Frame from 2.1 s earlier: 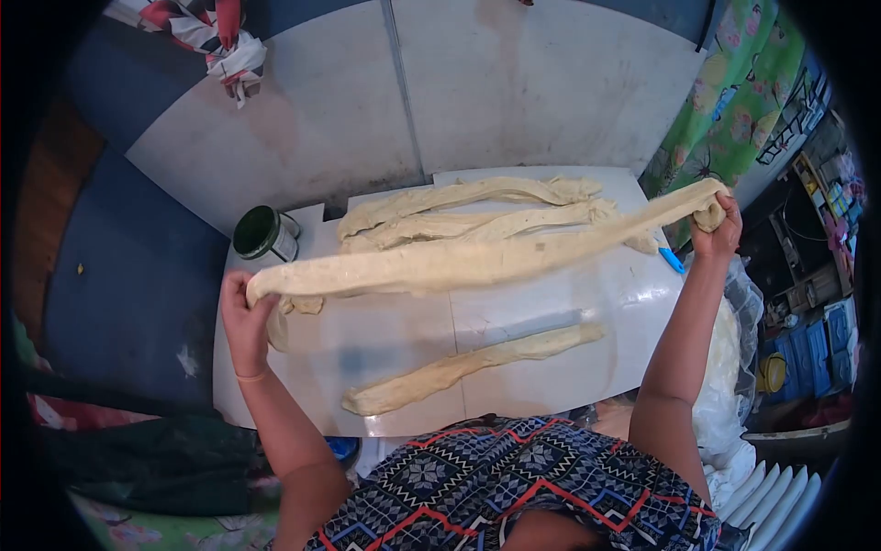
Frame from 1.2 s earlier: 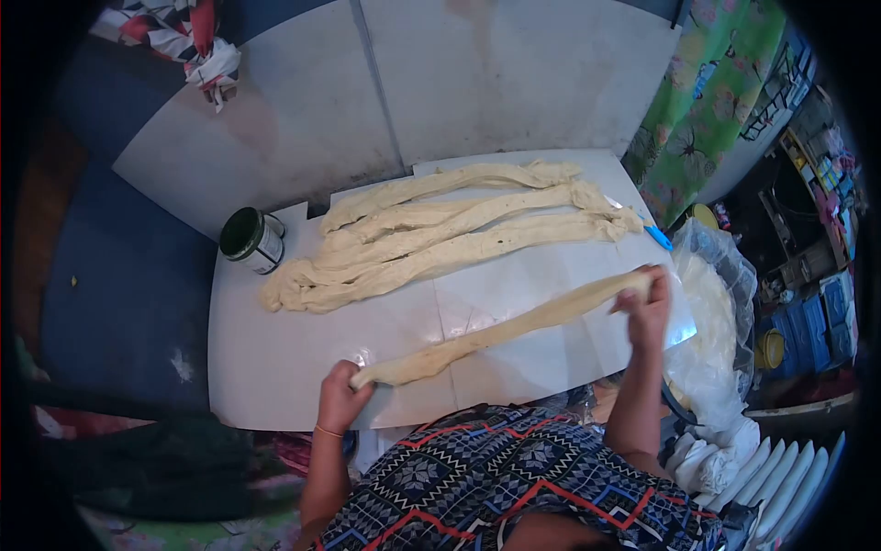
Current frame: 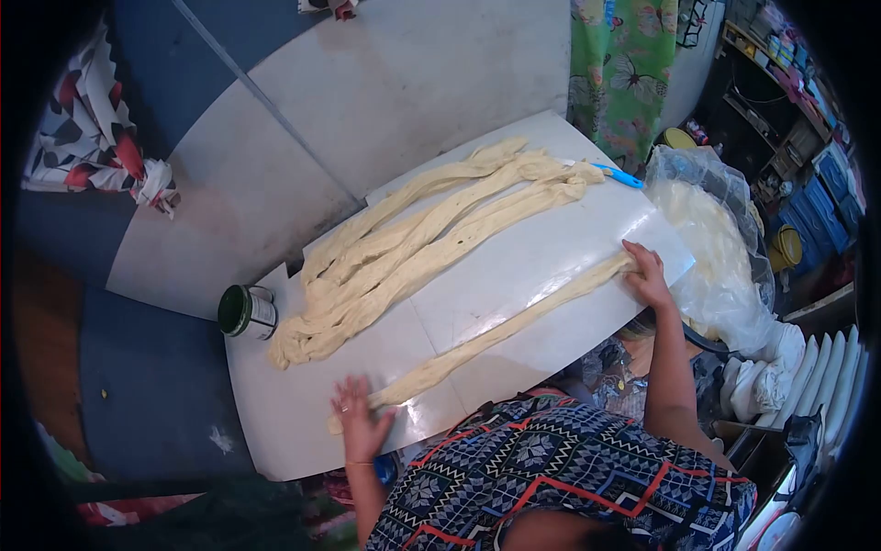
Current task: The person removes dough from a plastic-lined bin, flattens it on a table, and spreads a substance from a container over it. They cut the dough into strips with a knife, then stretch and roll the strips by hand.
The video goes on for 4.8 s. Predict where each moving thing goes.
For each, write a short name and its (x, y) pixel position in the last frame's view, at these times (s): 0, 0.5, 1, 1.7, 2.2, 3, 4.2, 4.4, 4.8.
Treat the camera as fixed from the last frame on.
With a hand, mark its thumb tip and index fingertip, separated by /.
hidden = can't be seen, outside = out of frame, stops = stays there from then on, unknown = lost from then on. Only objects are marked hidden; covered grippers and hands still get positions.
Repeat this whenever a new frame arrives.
shorter thin dough strip: (485, 340) (508, 327) (544, 308) (520, 323) (518, 322) (484, 339) (430, 401) (452, 355) (487, 335)
left hand: (395, 412)/(361, 378) (533, 331)/(514, 289) (580, 299)/(570, 283) (676, 273)/(656, 231) (583, 295)/(544, 278) (453, 447)/(424, 454) (305, 448)/(292, 442) (295, 455)/(285, 447) (321, 431)/(297, 423)
right hand: (623, 277)/(626, 247) (622, 280)/(623, 246) (652, 240)/(643, 227) (665, 239)/(661, 214) (656, 241)/(650, 217) (491, 358)/(457, 330) (349, 451)/(315, 433) (324, 458)/(295, 439) (392, 423)/(368, 395)

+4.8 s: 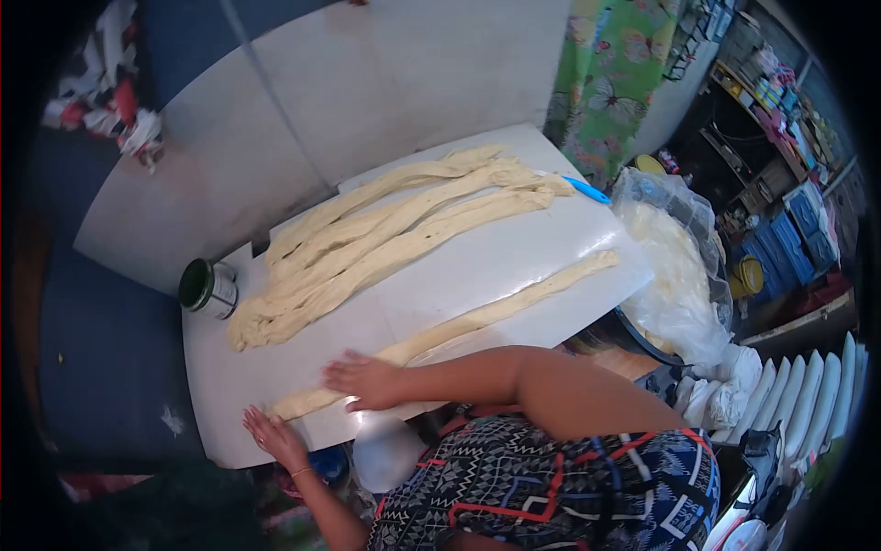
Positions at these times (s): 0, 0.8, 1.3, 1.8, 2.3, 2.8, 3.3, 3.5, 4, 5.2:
shorter thin dough strip: (447, 331) (478, 318) (477, 319) (463, 322) (444, 327) (441, 327) (431, 325) (423, 326) (420, 325) (422, 337)
left hand: (275, 416)/(251, 407) (627, 292)/(614, 261) (636, 292)/(620, 261) (614, 290)/(597, 265) (606, 295)/(593, 275) (582, 300)/(566, 283) (553, 308)/(532, 297) (551, 313)/(531, 301) (504, 323)/(474, 319) (436, 379)/(415, 355)
right hand: (348, 412)/(325, 382) (635, 212)/(622, 210) (564, 245)/(549, 222) (546, 251)/(531, 228) (526, 257)/(514, 228) (503, 278)/(484, 256) (468, 276)/(452, 248) (455, 283)/(435, 254) (436, 300)/(413, 278) (419, 340)/(401, 313)

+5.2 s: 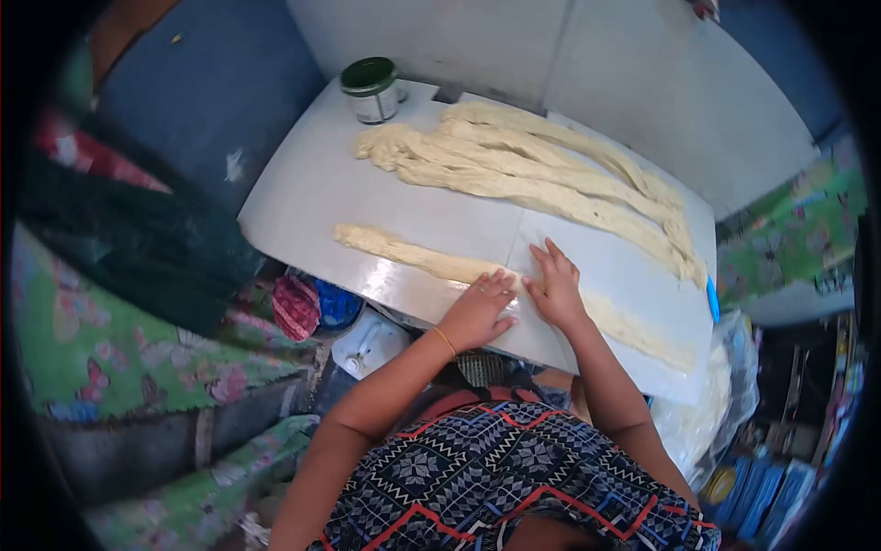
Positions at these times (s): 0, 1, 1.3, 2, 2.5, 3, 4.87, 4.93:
shorter thin dough strip: (515, 281) (542, 284) stops

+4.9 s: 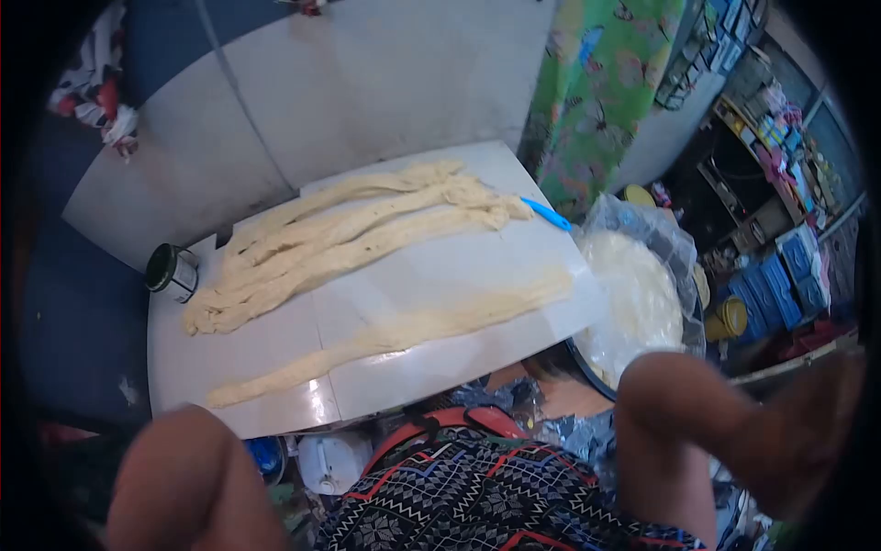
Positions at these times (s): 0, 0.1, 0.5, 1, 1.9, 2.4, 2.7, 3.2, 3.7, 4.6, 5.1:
shorter thin dough strip: (399, 332) (399, 332) (390, 338) (402, 336) (424, 335) (416, 335) (411, 336) (407, 339) (403, 339) (396, 339) (393, 339)

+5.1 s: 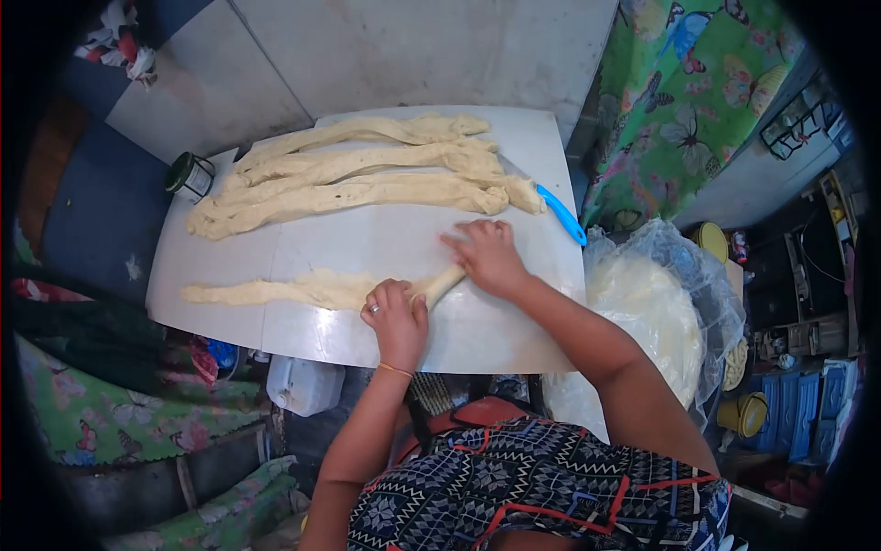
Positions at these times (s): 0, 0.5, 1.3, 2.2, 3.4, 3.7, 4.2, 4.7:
shorter thin dough strip: (358, 292) (353, 292) (338, 287) (326, 284) (298, 286) (300, 284) (285, 284) (273, 286)
left hand: (425, 300)/(412, 289) (418, 308)/(410, 293) (379, 313)/(370, 302) (338, 298)/(326, 285) (298, 291)/(294, 281) (299, 303)/(297, 290) (288, 300)/(282, 289) (271, 295)/(268, 284)
right hand: (454, 270)/(439, 252) (432, 290)/(419, 276) (410, 282)/(403, 271) (364, 254)/(361, 240) (318, 251)/(323, 241) (315, 287)/(315, 272) (302, 280)/(296, 265) (282, 283)/(286, 276)

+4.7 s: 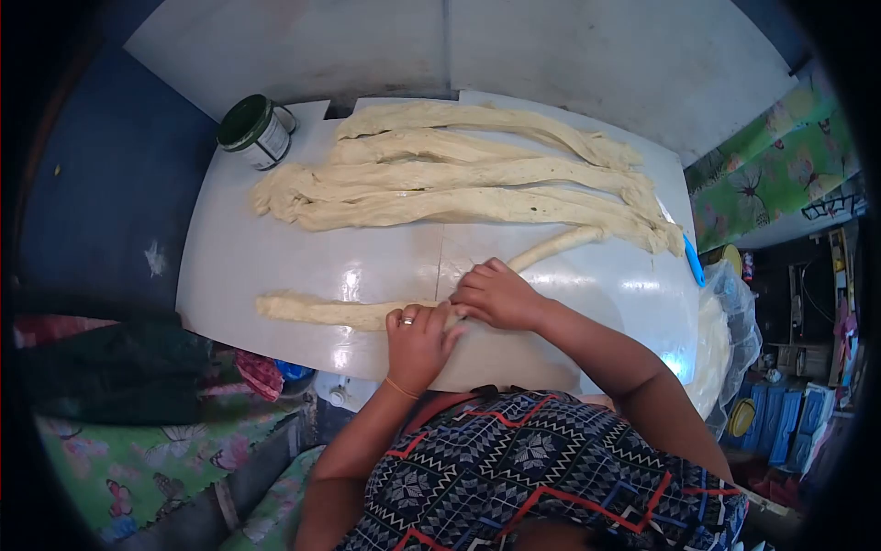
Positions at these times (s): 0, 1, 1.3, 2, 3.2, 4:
shorter thin dough strip: (449, 311) (443, 310) (428, 312) (431, 315) (392, 321) (385, 319)
left hand: (446, 323)/(443, 310) (437, 329)/(429, 318) (421, 324)/(410, 305) (443, 352)/(426, 318) (339, 334)/(323, 317) (296, 320)/(276, 308)
right hand: (465, 308)/(466, 299) (457, 319)/(451, 300) (444, 303)/(441, 293) (393, 272)/(376, 236) (287, 274)/(271, 245) (243, 276)/(226, 247)

